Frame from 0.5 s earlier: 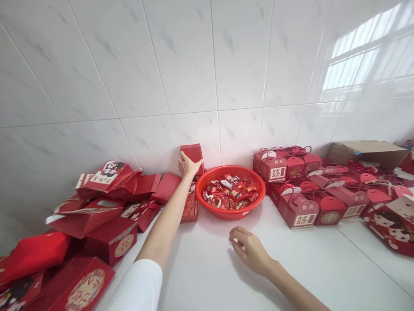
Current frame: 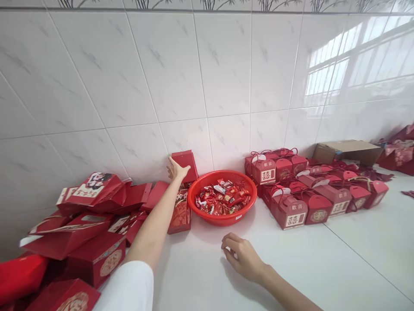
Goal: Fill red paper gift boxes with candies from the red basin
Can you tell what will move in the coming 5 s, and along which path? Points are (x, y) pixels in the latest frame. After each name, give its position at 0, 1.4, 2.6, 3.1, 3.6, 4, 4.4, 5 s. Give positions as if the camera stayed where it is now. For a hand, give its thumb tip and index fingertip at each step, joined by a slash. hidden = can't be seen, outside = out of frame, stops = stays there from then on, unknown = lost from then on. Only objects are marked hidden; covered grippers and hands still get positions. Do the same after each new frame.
red gift box with oval window: (185, 166) (226, 246) (228, 260) (223, 260) stops
left hand: (190, 166)/(168, 156) (214, 239)/(226, 210) (220, 227)/(223, 234) (220, 218)/(218, 225) (213, 193)/(214, 194) (223, 193)/(225, 192) (229, 199)/(229, 191) (216, 187)/(215, 182)
right hand: (228, 251)/(222, 255) (228, 243)/(227, 226) (237, 201)/(236, 202) unknown

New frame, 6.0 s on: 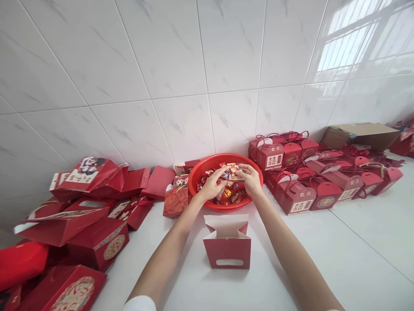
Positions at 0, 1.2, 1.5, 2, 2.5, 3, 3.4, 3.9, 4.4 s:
small red wrapped candy: hidden hidden hidden hidden hidden (223, 174) (221, 171) (214, 172) (221, 217)
left hand: (226, 181)/(232, 170) (226, 203)/(236, 197) (229, 202)/(232, 201) (235, 180)/(233, 178) (229, 169)/(230, 174) (232, 179)/(229, 168) (231, 177)/(227, 167) (222, 172)/(219, 163) (216, 209)/(221, 198)
right hand: (236, 171)/(239, 167) (237, 172)/(240, 168) (237, 172)/(240, 168) (239, 171)/(242, 167) (237, 173)/(239, 169) (236, 173)/(239, 168) (237, 171)/(240, 166) (236, 168)/(238, 162) (245, 169)/(246, 162)

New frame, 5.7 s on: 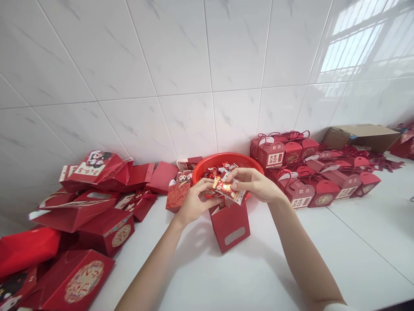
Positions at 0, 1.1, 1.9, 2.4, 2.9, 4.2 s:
red gift box with oval window: (230, 225) (227, 222) (227, 224) (227, 226) (228, 225) (240, 218)
handful of red and white wrapped candies: (229, 187) (229, 183) (230, 187) (228, 197) (227, 203) (238, 200)
left hand: (223, 198)/(223, 189) (220, 203)/(220, 201) (221, 210)/(223, 197) (221, 214)/(224, 193) (219, 207)/(223, 193) (228, 199)/(233, 188)
right hand: (230, 187)/(228, 183) (231, 185)/(231, 179) (231, 191)/(224, 191) (238, 195)/(227, 200) (227, 200)/(228, 200) (243, 192)/(246, 198)

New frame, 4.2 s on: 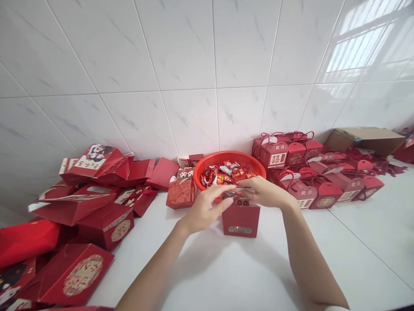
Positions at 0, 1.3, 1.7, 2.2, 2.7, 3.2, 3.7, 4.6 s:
red gift box with oval window: (241, 217) (240, 218) (241, 217) (239, 216) (236, 216) (236, 215) (237, 216) (278, 218)
left hand: (230, 198)/(235, 187) (230, 197)/(228, 190) (231, 205)/(233, 189) (230, 199)/(234, 198) (226, 200)/(228, 197) (226, 198)/(228, 205) (228, 202)/(231, 204) (229, 206)/(228, 210)
right hand: (244, 191)/(248, 197) (253, 195)/(254, 196) (249, 200)/(253, 200) (245, 198)/(251, 199) (243, 191)/(251, 203) (247, 200)/(251, 200) (246, 197)/(250, 200) (296, 206)/(294, 208)

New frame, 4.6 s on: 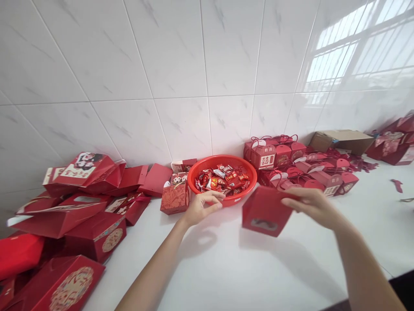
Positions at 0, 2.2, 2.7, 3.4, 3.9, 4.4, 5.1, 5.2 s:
red gift box with oval window: (267, 212) hidden hidden (354, 196) stops
red gift box with wedding couple picture: (59, 216) (59, 216) (118, 210) (185, 203) (230, 224) (227, 236) stops
right hand: (282, 201)/(282, 204) (243, 227)/(241, 231) (245, 223)/(243, 229) (241, 222)/(237, 219) (247, 205)/(239, 215) (245, 187)/(243, 198) (227, 179)/(228, 179) (232, 164)/(231, 166)

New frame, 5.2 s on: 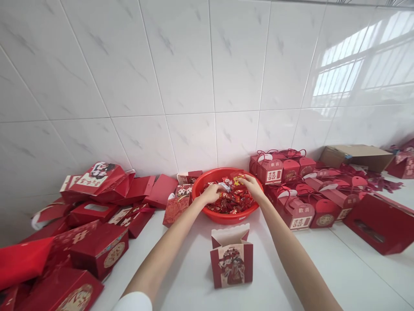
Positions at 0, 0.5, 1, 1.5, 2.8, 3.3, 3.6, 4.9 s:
handful of red and gold candy packets: (240, 180) (249, 175) (244, 177) (255, 174) (254, 174) (253, 174) (253, 174) (246, 177)
left hand: (218, 195)/(228, 192) (220, 204)/(229, 204) (223, 183)/(228, 184) (234, 187)/(241, 184) (232, 203)/(237, 200) (230, 207)/(231, 208) (231, 197)/(232, 200) (228, 223)/(228, 229)
right hand: (238, 178)/(237, 180) (248, 174)/(248, 175) (243, 174)/(243, 175) (249, 172)/(252, 173) (248, 175)/(252, 173) (248, 175)/(251, 173) (247, 175)/(251, 173) (241, 183)/(242, 174)

